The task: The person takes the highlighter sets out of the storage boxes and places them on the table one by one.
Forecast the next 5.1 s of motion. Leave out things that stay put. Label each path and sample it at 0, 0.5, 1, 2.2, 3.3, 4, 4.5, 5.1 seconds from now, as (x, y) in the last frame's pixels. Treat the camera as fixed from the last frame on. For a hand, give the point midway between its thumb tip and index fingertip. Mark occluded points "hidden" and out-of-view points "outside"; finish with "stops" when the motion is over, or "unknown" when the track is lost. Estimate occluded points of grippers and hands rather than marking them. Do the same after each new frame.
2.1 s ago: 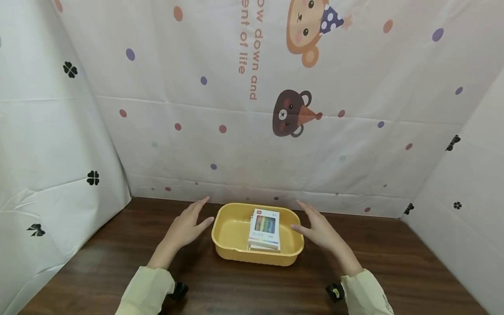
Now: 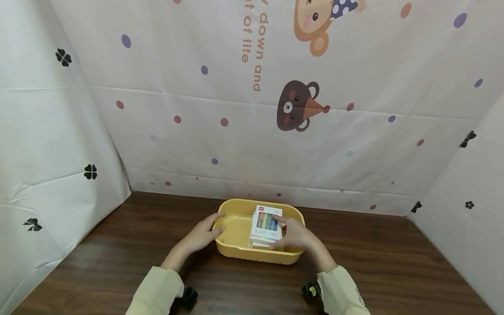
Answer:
white box of pastel highlighters: (267, 223) (268, 222) (267, 220) (281, 216) (298, 219) (309, 219) (317, 220) (324, 220)
right hand: (272, 233) (274, 233) (273, 231) (289, 226) (307, 226) (318, 227) (327, 228) (334, 227)

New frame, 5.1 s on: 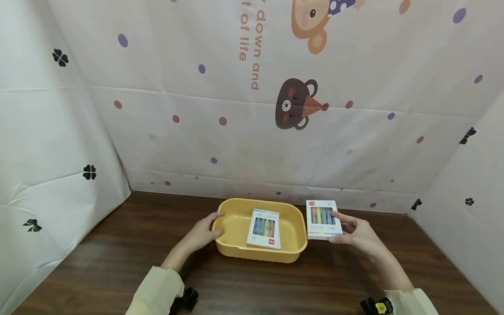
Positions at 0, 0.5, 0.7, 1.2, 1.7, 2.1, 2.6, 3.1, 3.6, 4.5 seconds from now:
white box of pastel highlighters: (324, 218) (334, 221) (336, 220) (340, 221) (343, 221) (344, 222) (347, 224) (351, 226) (356, 228) (360, 235)
right hand: (334, 226) (345, 230) (348, 229) (352, 229) (354, 229) (356, 230) (359, 232) (364, 234) (368, 237) (373, 243)

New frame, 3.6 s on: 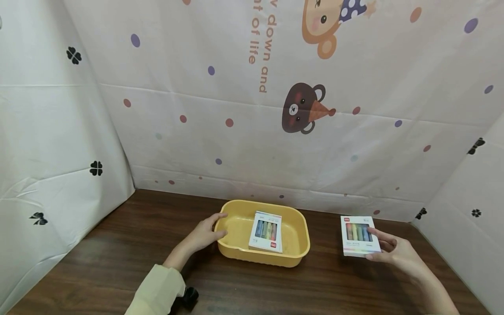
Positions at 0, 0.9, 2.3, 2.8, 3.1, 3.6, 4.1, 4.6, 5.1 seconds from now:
white box of pastel highlighters: (360, 234) (364, 241) (367, 248) (368, 252) stops
right hand: (372, 244) (377, 251) (382, 256) (388, 258) (388, 257) (385, 256) (374, 255) (360, 246) (346, 238)

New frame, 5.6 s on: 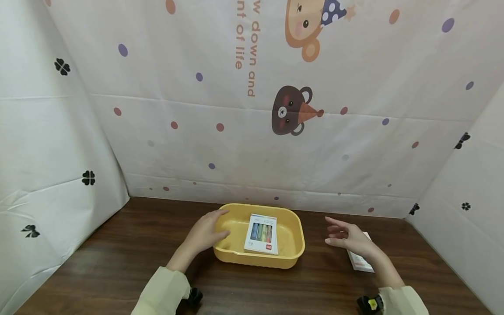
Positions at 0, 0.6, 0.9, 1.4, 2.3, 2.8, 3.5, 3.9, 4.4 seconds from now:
left hand: (230, 223) (238, 221) (247, 222) (251, 227) (250, 229) (251, 231) (256, 234) (255, 239) (256, 239)
right hand: (329, 232) (315, 224) (308, 227) (303, 237) stops

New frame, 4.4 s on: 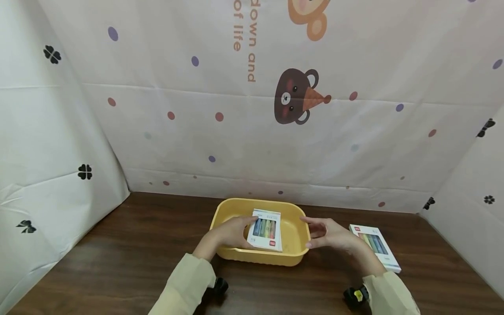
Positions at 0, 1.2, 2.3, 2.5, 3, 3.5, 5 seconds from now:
white box of pastel highlighters: (265, 229) (266, 223) (269, 227) (268, 228) (268, 229) (266, 228) (241, 212)
left hand: (259, 235) (262, 230) (263, 233) (262, 235) (262, 237) (260, 234) (234, 219)

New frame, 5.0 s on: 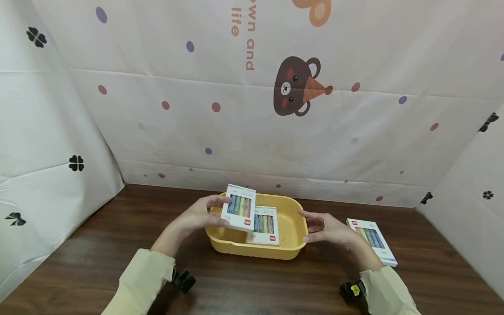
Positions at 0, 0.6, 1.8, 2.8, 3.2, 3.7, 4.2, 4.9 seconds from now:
white box of pastel highlighters: (239, 207) (227, 204) (205, 202) (187, 204) (181, 205) (170, 208) (161, 210) (162, 217)
left hand: (231, 214) (219, 212) (193, 210) (174, 211) (167, 212) (158, 214) (149, 216) (150, 221)

